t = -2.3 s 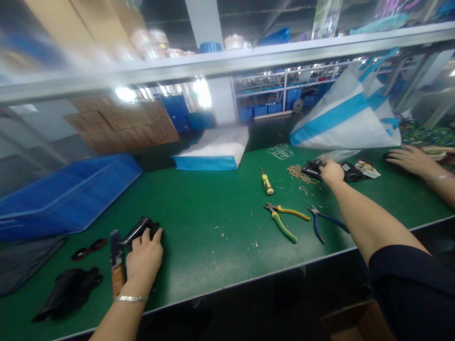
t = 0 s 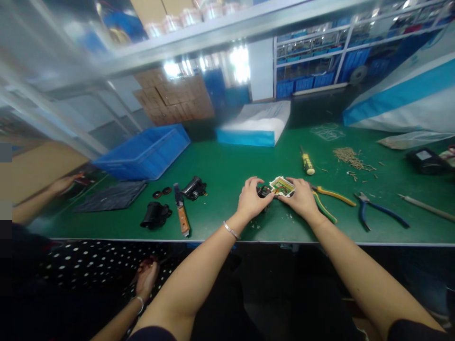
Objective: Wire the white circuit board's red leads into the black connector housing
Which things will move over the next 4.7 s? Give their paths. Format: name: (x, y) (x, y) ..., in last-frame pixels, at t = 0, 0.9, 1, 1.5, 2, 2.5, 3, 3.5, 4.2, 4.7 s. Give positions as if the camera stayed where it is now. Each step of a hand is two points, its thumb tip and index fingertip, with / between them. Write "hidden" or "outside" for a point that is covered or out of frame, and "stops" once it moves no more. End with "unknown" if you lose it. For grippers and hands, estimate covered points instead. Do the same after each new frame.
black connector housing with red leads: (263, 192) (248, 199) (248, 199) (250, 193) (249, 198) stops
white circuit board: (282, 187) (285, 180) (285, 180) (286, 180) (284, 184) (278, 189) (274, 193) stops
yellow and green pliers: (328, 199) (328, 199) (328, 199) (328, 199) (328, 199) (328, 199) (318, 196) (284, 214) (274, 216) (274, 216)
left hand: (272, 196)/(263, 184) (254, 211)/(253, 200) (253, 212)/(253, 201) (251, 206)/(252, 194) (254, 207)/(252, 204) (253, 210)/(250, 203) (254, 212)/(253, 202) stops
right hand: (279, 195)/(286, 179) (288, 189)/(291, 177) (288, 190)/(290, 181) (288, 190)/(292, 185) (285, 195)/(290, 190) (282, 202)/(290, 184) (313, 201)/(320, 189) (281, 226)/(277, 223) (275, 227)/(271, 225) (274, 227)/(272, 224)

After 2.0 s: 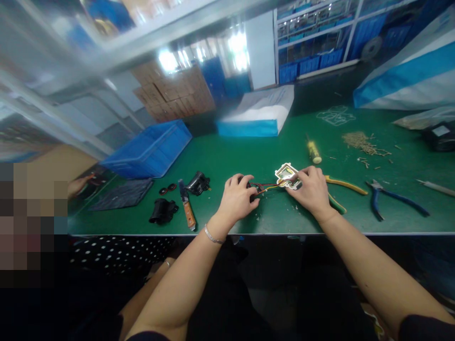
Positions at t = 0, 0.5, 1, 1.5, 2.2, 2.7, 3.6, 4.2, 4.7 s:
white circuit board: (288, 175) (283, 181) (278, 184) stops
yellow and green pliers: (338, 190) (338, 190) (326, 186) (286, 208) (274, 210) (275, 210) (272, 201) (266, 200) (265, 205)
right hand: (289, 186)/(294, 180) (286, 193)/(294, 174) (320, 191)/(327, 179) (285, 219)/(281, 216) (279, 219)/(276, 217) (278, 219)/(277, 217) (277, 210)/(272, 195) (271, 205)/(272, 200) (272, 208)/(269, 199)

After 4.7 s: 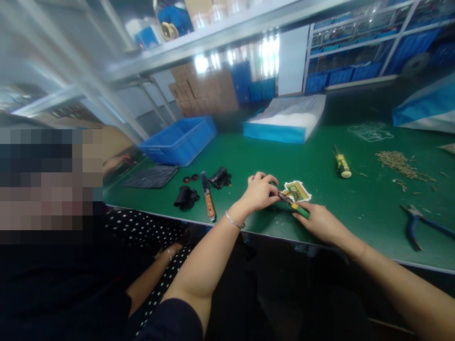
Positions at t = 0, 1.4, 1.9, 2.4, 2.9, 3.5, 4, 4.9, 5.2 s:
black connector housing with red leads: (272, 190) (273, 192) (272, 192) (263, 185) (253, 181) (258, 181) stops
white circuit board: (297, 191) (297, 191) (297, 191) (292, 188) (333, 205) (323, 205) stops
yellow and green pliers: (296, 207) (301, 204) (342, 199) (362, 206) stops
left hand: (282, 200)/(276, 199) (278, 199)/(276, 200) (274, 206)/(281, 181) (262, 197)/(269, 178) (252, 190)/(259, 173) (256, 191)/(263, 175) (257, 189)/(262, 175) (258, 186)/(266, 175) (258, 184)/(264, 170)
right hand: (295, 213)/(292, 204) (295, 210)/(297, 215) (339, 202)/(345, 188) (282, 199)/(281, 185) (324, 215)/(322, 203) (269, 196)/(275, 173) (265, 194)/(272, 202) (267, 194)/(265, 195) unknown

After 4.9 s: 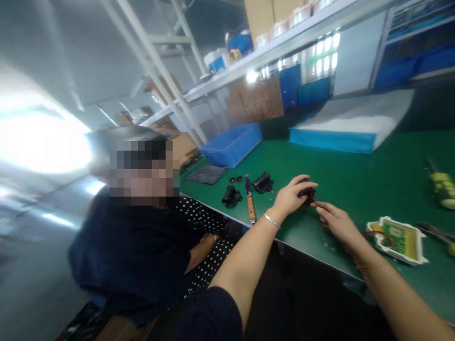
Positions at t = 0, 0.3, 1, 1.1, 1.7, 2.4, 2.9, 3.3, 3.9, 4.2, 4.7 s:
black connector housing with red leads: (306, 193) (305, 193) (311, 191) (303, 192) (310, 192) (311, 198) (317, 195) (305, 218) (314, 209) (318, 205) (321, 207)
left hand: (304, 196)/(316, 186) (305, 195)/(313, 181) (306, 195)/(317, 182) (309, 197)/(318, 182) (317, 187)/(319, 182) (319, 183)/(321, 181) (320, 208)/(321, 177) (316, 202)/(312, 201) (310, 224)/(320, 197) (319, 212)/(327, 194) (326, 203)/(329, 197)

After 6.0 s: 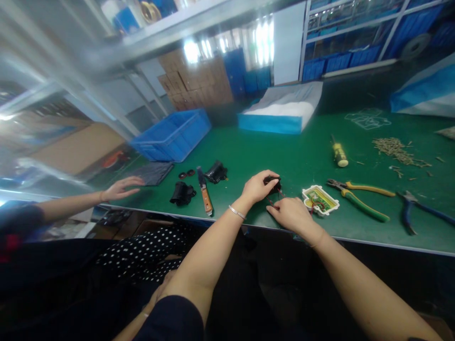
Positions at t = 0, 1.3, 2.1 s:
black connector housing with red leads: (272, 184) (272, 179) (268, 171)
left hand: (277, 181)/(278, 178) (281, 177)/(272, 176) (273, 168)/(263, 170)
right hand: (268, 206)/(278, 215) (283, 203)/(284, 203) (270, 200)/(275, 213)

